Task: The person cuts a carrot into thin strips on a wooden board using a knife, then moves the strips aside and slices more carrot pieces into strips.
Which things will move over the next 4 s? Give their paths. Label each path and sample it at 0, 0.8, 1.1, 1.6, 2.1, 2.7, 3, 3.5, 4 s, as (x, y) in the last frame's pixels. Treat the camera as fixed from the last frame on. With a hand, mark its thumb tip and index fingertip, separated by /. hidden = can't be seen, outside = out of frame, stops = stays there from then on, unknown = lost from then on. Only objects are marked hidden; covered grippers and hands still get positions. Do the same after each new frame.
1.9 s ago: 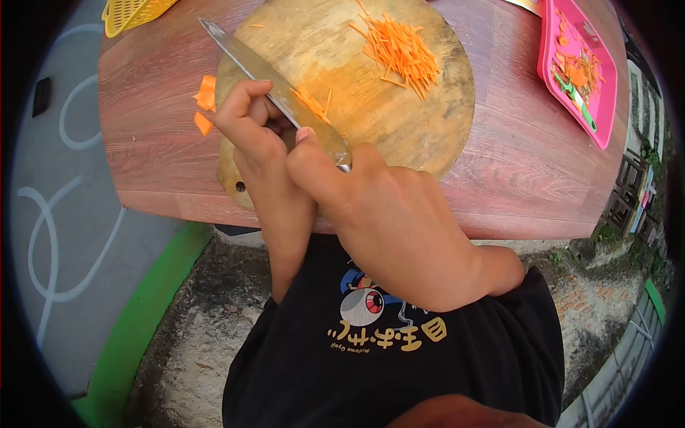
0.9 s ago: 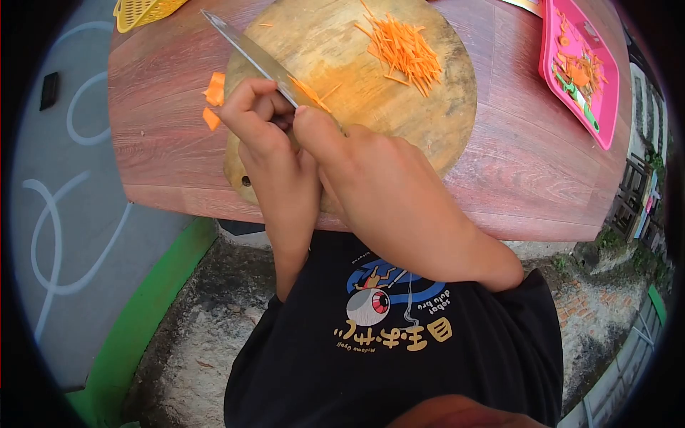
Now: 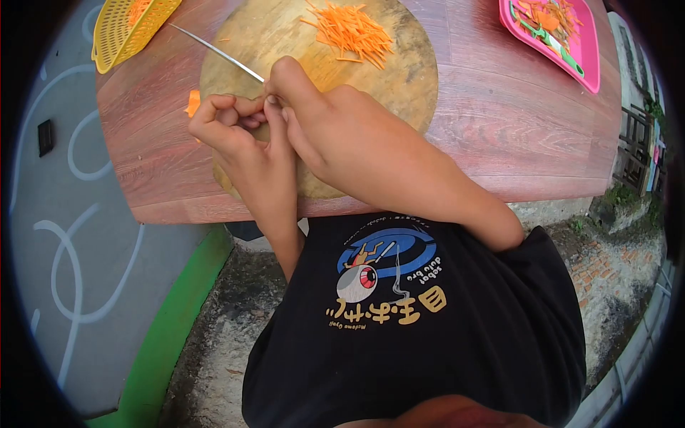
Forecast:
steel chef's knife: (255, 76) (315, 56) (342, 46) (364, 92) (352, 102) (381, 148) (404, 178) (411, 175) (410, 171)
pile of carrot strips: (351, 31) (351, 31) (351, 31) (334, 48) (351, 43) (355, 39) (363, 37) (372, 39) (365, 37)
carrot slice cut into strips: (278, 88) (288, 84) (327, 66) hidden hidden hidden hidden hidden hidden
left hand: (277, 103)/(234, 101) (275, 86)/(236, 65) (293, 71)/(263, 36) (291, 81)/(276, 37) (332, 33)/(324, 24) (318, 54)/(327, 35) (330, 69)/(338, 46) (356, 93)/(368, 31) (350, 61)/(339, 5)
right hand: (287, 125)/(285, 99) (328, 98)/(326, 48) (375, 101)/(365, 54) (441, 107)/(380, 113) (441, 105)/(381, 114) (461, 150)/(413, 166) (452, 157)/(427, 176) (464, 160)/(439, 172) (464, 161)/(437, 169)

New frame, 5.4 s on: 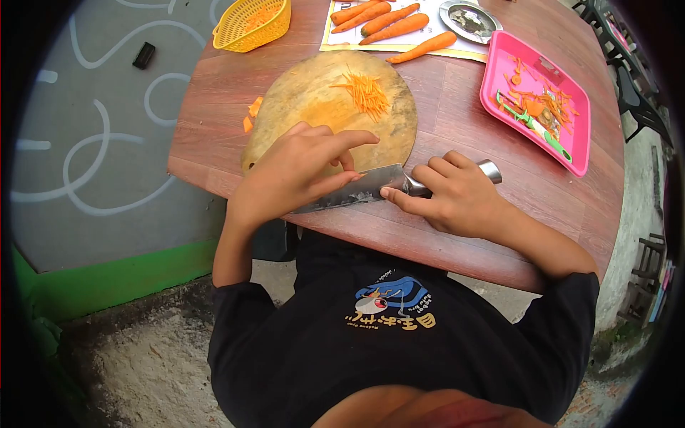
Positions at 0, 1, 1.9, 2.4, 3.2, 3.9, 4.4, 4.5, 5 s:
steel chef's knife: (375, 183) (367, 182) (366, 183) (365, 184) (365, 184) (366, 184) (365, 184) (365, 184) (411, 112)
carrot slice: (255, 108) (255, 108) (255, 108) (256, 108) (250, 117) (221, 109) (229, 114) (228, 115) (273, 110)
left hand: (352, 179)/(376, 140) (342, 104)/(355, 73) (330, 91)/(341, 48) (250, 96)/(250, 68) (243, 118)/(241, 85) (217, 111)/(220, 86) (225, 125)/(222, 89) (228, 126)/(224, 90) (251, 105)/(247, 80)
right hand: (420, 203)/(387, 197) (417, 201)/(378, 190) (419, 200)/(379, 188) (415, 200)/(375, 189) (413, 198)/(376, 186) (416, 199)/(376, 185) (414, 200)/(376, 186) (414, 199)/(376, 185) (459, 173)/(440, 137)

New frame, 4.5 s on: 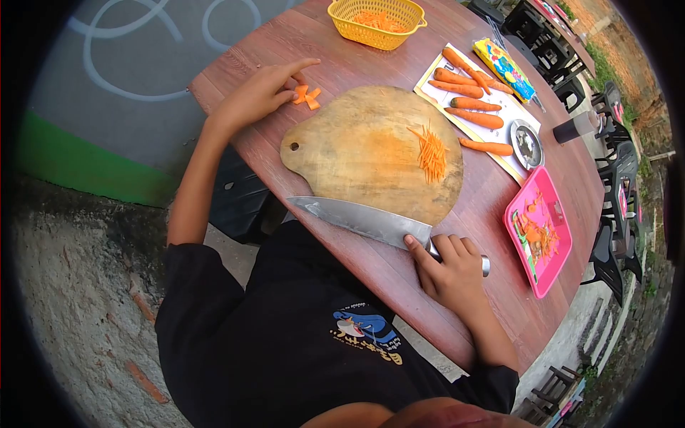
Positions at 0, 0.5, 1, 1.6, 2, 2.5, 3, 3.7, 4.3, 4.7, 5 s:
steel chef's knife: (391, 228) (468, 199) (433, 181) (411, 152) (400, 150) (396, 155) (396, 148) (394, 152) (395, 142) stops
carrot slice: (296, 81) (356, 108) (398, 148) stops
left hand: (294, 92)/(319, 58) (350, 98)/(361, 73) (397, 139)/(414, 121) (390, 152)/(407, 111) (390, 157)/(398, 115) (391, 157)/(395, 119) (390, 159)/(395, 120) (389, 154)/(392, 121) (391, 151)/(392, 121) (389, 149)/(388, 122) (389, 151)/(387, 124)
right hand: (421, 261)/(405, 236) (474, 261)/(479, 229) (428, 223)/(450, 183) (399, 206)/(413, 168) (388, 210)/(398, 177) (382, 225)/(394, 177) (379, 211)/(392, 159) (373, 202)/(387, 152) (372, 196)/(387, 147) stops

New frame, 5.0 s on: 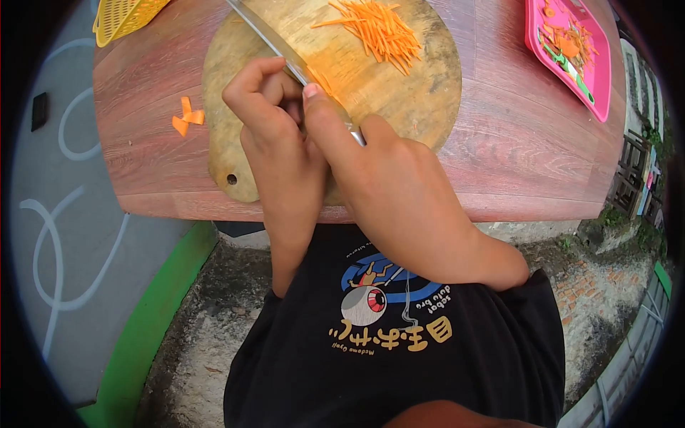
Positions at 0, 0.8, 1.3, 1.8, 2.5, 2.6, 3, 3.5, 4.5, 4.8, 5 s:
steel chef's knife: (303, 75) (296, 75) (292, 75) (291, 77) (292, 88) (290, 78) (288, 84) (291, 83) (337, 63) (366, 105) (385, 120)
carrot slice: (320, 81) (319, 85) (315, 85) (317, 91) (318, 103) (317, 96) (317, 102) (318, 100) (371, 84) (374, 85) (393, 121)
left hand: (315, 90)/(274, 66) (306, 95)/(270, 72) (301, 97)/(268, 74) (302, 92)/(271, 74) (301, 95)/(264, 82) (301, 95)/(263, 80) (298, 99)/(262, 88) (306, 97)/(263, 86) (274, 128)/(246, 116) (257, 192)/(232, 192) (357, 122)/(342, 77)
right hand: (348, 168)/(311, 99) (341, 172)/(313, 104) (329, 173)/(316, 111) (332, 179)/(318, 112) (328, 181)/(318, 118) (330, 173)/(320, 112) (325, 180)/(314, 119) (327, 180)/(313, 125) (447, 123)/(413, 95) (451, 122)/(402, 118) (445, 134)/(403, 138)

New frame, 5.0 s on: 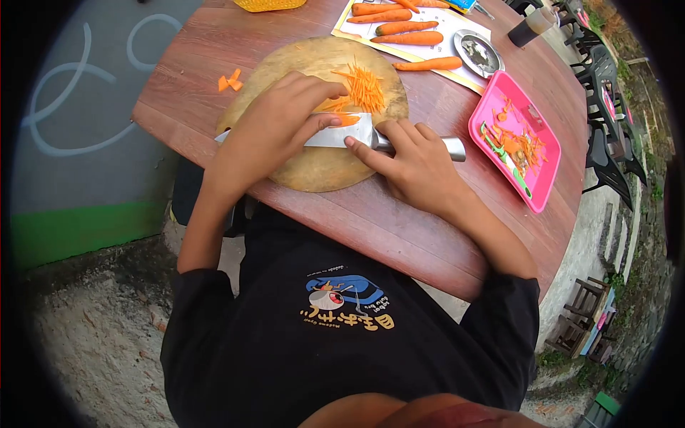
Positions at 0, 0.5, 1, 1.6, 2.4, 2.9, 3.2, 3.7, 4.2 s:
steel chef's knife: (342, 132) (341, 135) (332, 135) stops
carrot slice: (345, 119) (354, 119) (338, 62) (357, 81) hidden hidden hidden hidden hidden
left hand: (326, 109)/(331, 83) (350, 125)/(353, 110) (345, 66)/(344, 62) (355, 80)/(356, 74) (357, 81)/(361, 74) (340, 87)/(352, 85) (335, 89)/(350, 87) (317, 78)/(336, 75) (313, 69)/(331, 67)
right hand: (379, 162)/(348, 144) (378, 168)/(351, 149) (380, 168)/(346, 152) stops

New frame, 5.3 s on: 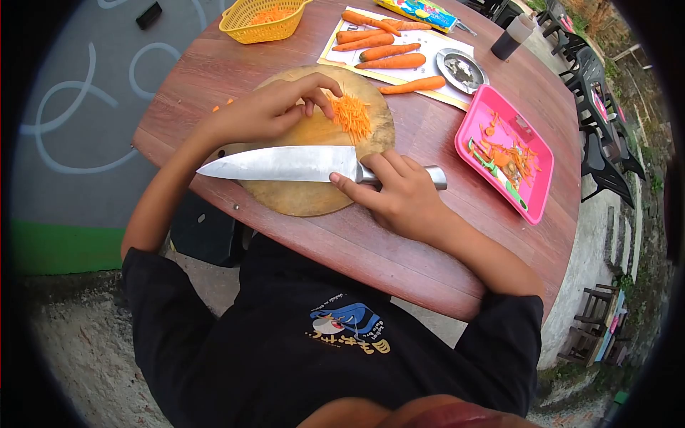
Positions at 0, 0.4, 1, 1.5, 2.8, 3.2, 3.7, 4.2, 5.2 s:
small carrot slice: (215, 108) (215, 108) (215, 108) (215, 108) (215, 108) (215, 108) (215, 108) (215, 108) (209, 125)
left hand: (299, 108)/(335, 94) (296, 95)/(332, 76) (290, 108)/(328, 94) (299, 112)/(338, 101) (278, 101)/(314, 85) (213, 96)/(220, 67) (213, 111)/(214, 86) (207, 108)/(206, 108) (212, 111)/(213, 90)

